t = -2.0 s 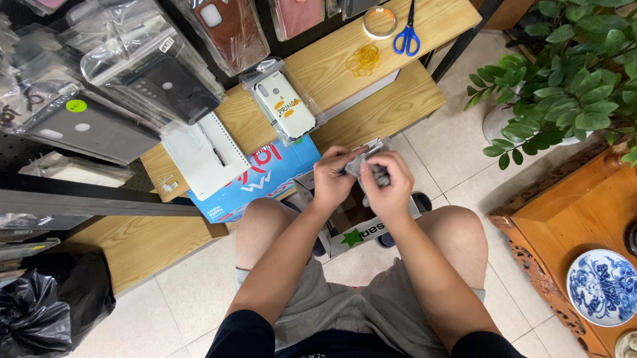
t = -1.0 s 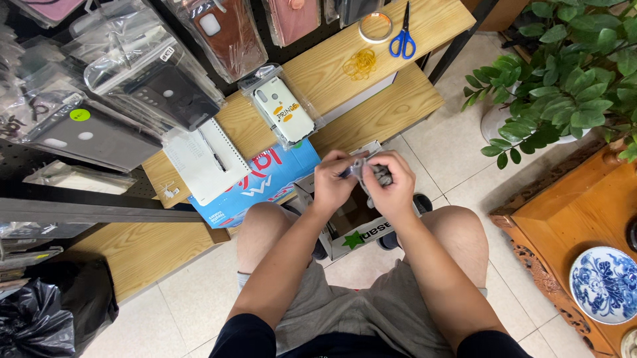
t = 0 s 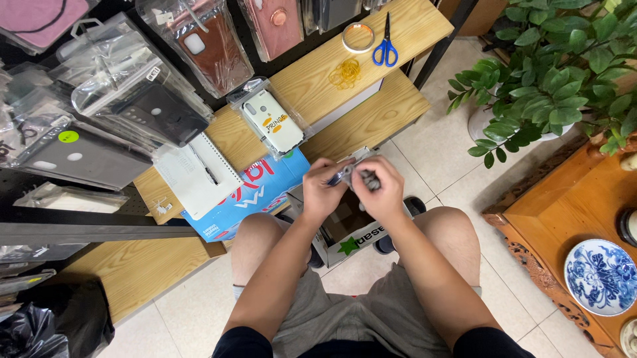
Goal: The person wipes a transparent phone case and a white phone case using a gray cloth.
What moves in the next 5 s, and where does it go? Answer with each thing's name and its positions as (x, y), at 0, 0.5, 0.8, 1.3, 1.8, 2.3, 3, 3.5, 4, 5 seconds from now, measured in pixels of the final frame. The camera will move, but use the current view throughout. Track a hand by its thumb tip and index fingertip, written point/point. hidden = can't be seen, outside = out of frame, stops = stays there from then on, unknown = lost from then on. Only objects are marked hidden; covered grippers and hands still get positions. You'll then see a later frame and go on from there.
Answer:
gray cloth: (365, 179) (378, 169) (373, 168) (379, 163) (375, 164) (373, 164) (353, 171) (356, 173) (381, 164) (365, 181)
left hand: (349, 173)/(350, 160) (348, 170)/(342, 158) (342, 164)/(339, 152) (347, 169)/(351, 161) (345, 169)/(350, 161) (345, 167)/(347, 158) (341, 162)/(342, 167) (342, 165)/(348, 155) (347, 171)/(352, 164) (346, 186)/(349, 138)
right hand: (353, 169)/(356, 169) (372, 156)/(374, 156) (376, 153)/(378, 153) (379, 145)/(383, 148) (370, 150)/(376, 151) (373, 151)/(377, 153) (349, 168)/(351, 167) (348, 171)/(350, 169) (373, 152)/(381, 153) (365, 160)/(366, 159)

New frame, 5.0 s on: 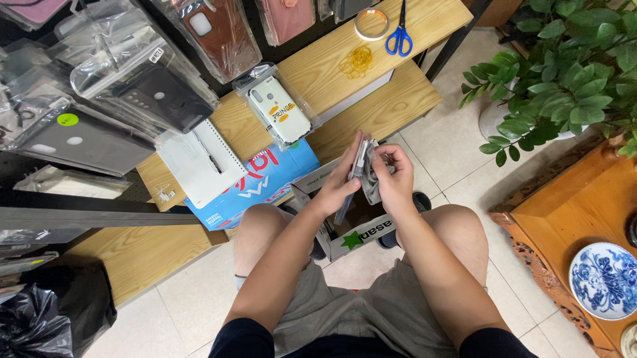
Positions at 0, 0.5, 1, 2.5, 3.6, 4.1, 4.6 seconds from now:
gray cloth: (373, 174) (373, 176) (385, 175) (383, 165) (373, 181) stops
left hand: (355, 179)/(359, 129) (366, 191)/(366, 139) (359, 189)/(373, 151) (370, 173)/(363, 144) (360, 171)/(363, 144) stops
right hand: (374, 153)/(375, 151) (364, 162)/(371, 160) (372, 155)/(379, 153) (376, 147)/(381, 150) (362, 166)/(371, 165) (366, 164)/(376, 165) (361, 166)/(384, 157)

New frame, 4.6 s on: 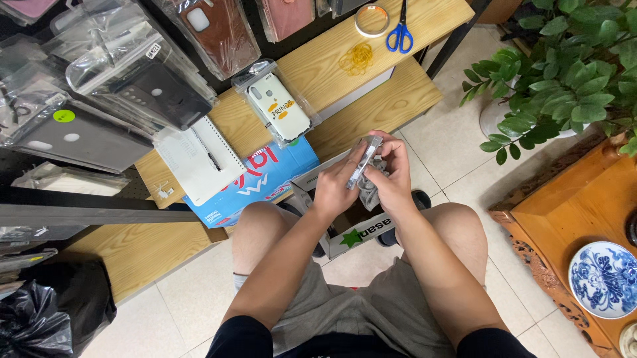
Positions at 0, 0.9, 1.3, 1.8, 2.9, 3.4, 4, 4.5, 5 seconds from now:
stack of packaged transparent and white phone cases: (363, 163) (367, 166) (360, 165) (352, 184) (347, 183) (350, 180) (355, 175) (353, 169) (359, 172)
gray cloth: (371, 184) (375, 185) (382, 173) (373, 171) (370, 175) (373, 175) (381, 182) (388, 168) (385, 166)
left hand: (358, 169)/(364, 145) (357, 175)/(367, 150) (361, 172)/(367, 151) (355, 162)/(343, 182) (351, 170)/(340, 183) (360, 170)/(367, 150) (360, 178)/(368, 165) (359, 173)/(368, 157) (364, 173)/(370, 156)
right hand: (361, 165)/(384, 156) (369, 166)/(389, 151) (390, 151)/(399, 144) (357, 161)/(353, 154) (355, 165)/(353, 161) (357, 163)/(358, 163) (369, 163)/(367, 165) (376, 158)/(377, 153) (377, 142)/(378, 146)

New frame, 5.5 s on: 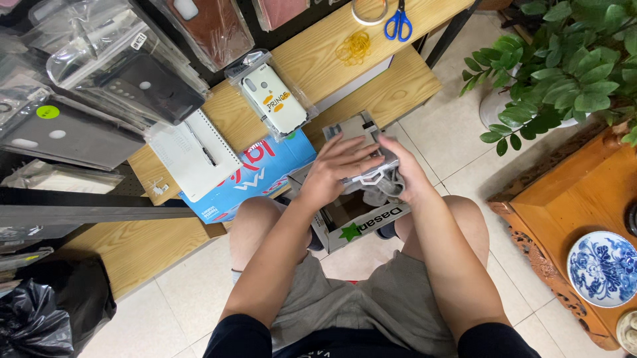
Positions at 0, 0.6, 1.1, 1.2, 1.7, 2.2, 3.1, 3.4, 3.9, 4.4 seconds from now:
stack of packaged transparent and white phone cases: (360, 152) (343, 139) (343, 139) (346, 143) (359, 172) (348, 150) (348, 152) (359, 161) (344, 142) (343, 137)
gray cloth: (386, 185) (368, 175) (379, 163) (372, 169) (398, 144) (412, 142) (344, 152) (369, 133) (380, 156) (341, 174)
left hand: (369, 176)/(380, 155) (345, 127)/(341, 125) (335, 126)/(332, 126) (354, 126)/(330, 117) (368, 155)/(351, 131) (346, 142)/(343, 132) (338, 142)/(340, 137) (356, 147)/(358, 136) (342, 134)/(346, 136) (336, 127)/(333, 121)
right hand: (389, 129)/(368, 138) (350, 160)/(354, 145) (384, 143)/(391, 142) (372, 153)/(375, 152) (388, 136)/(391, 135) (433, 120)/(432, 126) (362, 170)/(339, 150) (380, 144)/(365, 128) (405, 144)/(396, 131) (355, 177)/(336, 168)

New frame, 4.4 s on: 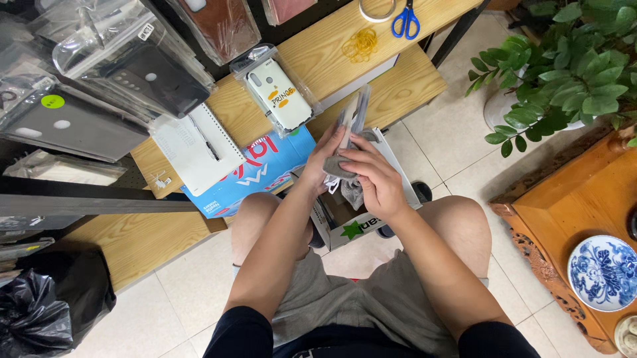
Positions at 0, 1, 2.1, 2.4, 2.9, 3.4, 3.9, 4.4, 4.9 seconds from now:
stack of packaged transparent and white phone cases: (348, 134) (346, 145) (351, 169) (363, 176) (340, 148) (350, 144) (358, 171) (360, 168) (350, 147)
gray cloth: (346, 171) (356, 163) (350, 151) (381, 127) (393, 146) (324, 178) (354, 147) (414, 135) (336, 167)
left hand: (341, 124)/(339, 118) (344, 140)/(345, 135) (335, 169)/(333, 147) (360, 169)/(356, 154) (320, 136)/(336, 140) (329, 166)/(333, 143) (360, 182)/(351, 157) (350, 163)/(363, 162) (334, 151)/(358, 159)
right hand: (360, 175)/(341, 165) (362, 152)/(353, 135) (348, 166)/(332, 147) (387, 134)/(376, 115) (428, 136)/(424, 121) (332, 189)/(312, 178) (352, 160)/(339, 144) (432, 119)/(428, 105) (332, 181)/(319, 160)

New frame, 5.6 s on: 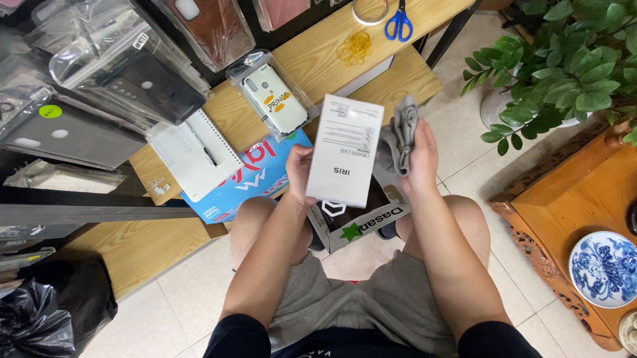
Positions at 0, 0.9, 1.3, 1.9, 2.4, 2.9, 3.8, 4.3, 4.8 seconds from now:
stack of packaged transparent and white phone cases: (345, 151) (338, 143) (343, 149) (340, 149) (336, 139) (357, 168) (331, 158) (339, 159) (346, 187)
gray cloth: (399, 137) (354, 175) (350, 168) (389, 147) (344, 178) (396, 140) (386, 149) (304, 192) (360, 146)
left hand: (314, 145)/(328, 151) (332, 123)/(331, 127) (344, 136)/(340, 121) (344, 140)/(341, 145) (337, 125)/(328, 119) (361, 154)/(355, 137) (314, 124)/(349, 133) (324, 147)/(349, 147) (357, 150)/(367, 157)
right hand: (422, 122)/(409, 117) (348, 162)/(346, 149) (342, 167)/(336, 160) (412, 122)/(406, 119) (340, 175)/(337, 169) (396, 123)/(396, 118) (399, 128)/(394, 125) (311, 206)/(296, 192) (354, 156)/(347, 136)

